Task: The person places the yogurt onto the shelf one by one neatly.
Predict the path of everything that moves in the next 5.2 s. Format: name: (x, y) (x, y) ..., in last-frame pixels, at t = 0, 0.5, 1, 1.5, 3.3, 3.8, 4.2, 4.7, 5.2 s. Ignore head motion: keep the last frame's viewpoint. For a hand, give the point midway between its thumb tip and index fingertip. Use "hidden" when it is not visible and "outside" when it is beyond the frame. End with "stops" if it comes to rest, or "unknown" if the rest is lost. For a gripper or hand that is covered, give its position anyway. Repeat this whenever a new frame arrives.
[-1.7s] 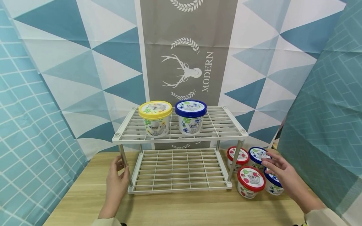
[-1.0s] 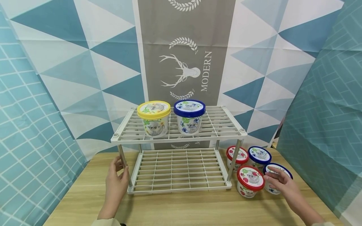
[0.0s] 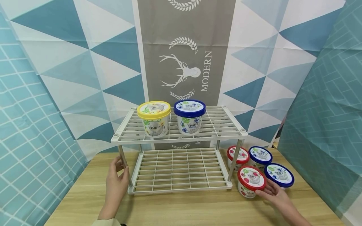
red-lidded yogurt tub: (251, 182) (251, 182) (251, 182) (251, 182) hidden (262, 178) (262, 177) (261, 176) (261, 172)
right hand: (261, 184) (256, 185) (253, 185) (253, 185) unknown

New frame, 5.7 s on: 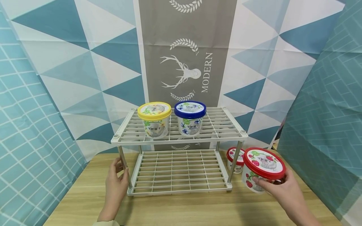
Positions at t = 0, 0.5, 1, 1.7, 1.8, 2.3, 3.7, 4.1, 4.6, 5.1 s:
red-lidded yogurt tub: (262, 170) (261, 166) (260, 162) (258, 158) (258, 157) (256, 156) (251, 148) (248, 146) (246, 141) (243, 135)
right hand: (265, 168) (264, 165) (263, 163) (260, 159) (259, 158) (258, 156) (252, 146) (250, 144) (247, 139) (246, 133)

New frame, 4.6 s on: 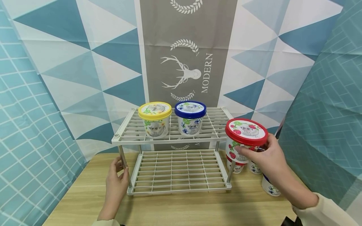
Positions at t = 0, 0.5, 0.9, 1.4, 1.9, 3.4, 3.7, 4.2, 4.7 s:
red-lidded yogurt tub: (245, 141) (242, 135) (240, 131) (236, 125) (231, 120) (225, 119) stops
right hand: (247, 139) (246, 133) (242, 129) (238, 123) (233, 118) (226, 116) stops

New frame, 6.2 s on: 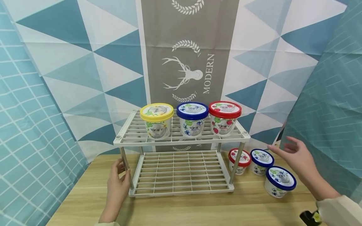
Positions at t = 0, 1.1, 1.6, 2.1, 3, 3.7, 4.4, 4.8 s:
blue-lidded yogurt tub: (279, 182) (279, 182) (279, 180) (279, 180) (280, 180) (278, 181) (273, 177) (271, 175)
right hand: (280, 142) (295, 183) (290, 185) unknown

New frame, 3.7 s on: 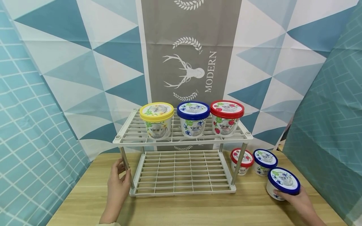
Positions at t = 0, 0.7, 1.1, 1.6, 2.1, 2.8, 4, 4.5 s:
blue-lidded yogurt tub: (282, 185) (277, 181) (275, 180) (272, 180) (269, 180) (267, 181) (265, 180) (261, 181)
right hand: (284, 188) (279, 184) (277, 181) (274, 182) (272, 183) (269, 183) (266, 182) (264, 184)

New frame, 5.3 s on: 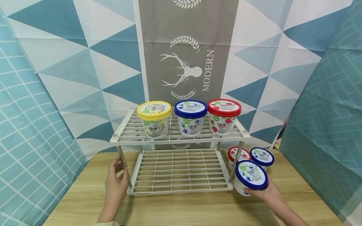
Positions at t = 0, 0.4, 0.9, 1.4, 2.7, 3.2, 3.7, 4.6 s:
blue-lidded yogurt tub: (249, 178) (248, 180) (245, 181) (240, 182) (226, 183) (219, 180) (210, 178) (194, 176)
right hand: (251, 181) (249, 182) (246, 183) (240, 184) (226, 185) (219, 183) (209, 180) (192, 180)

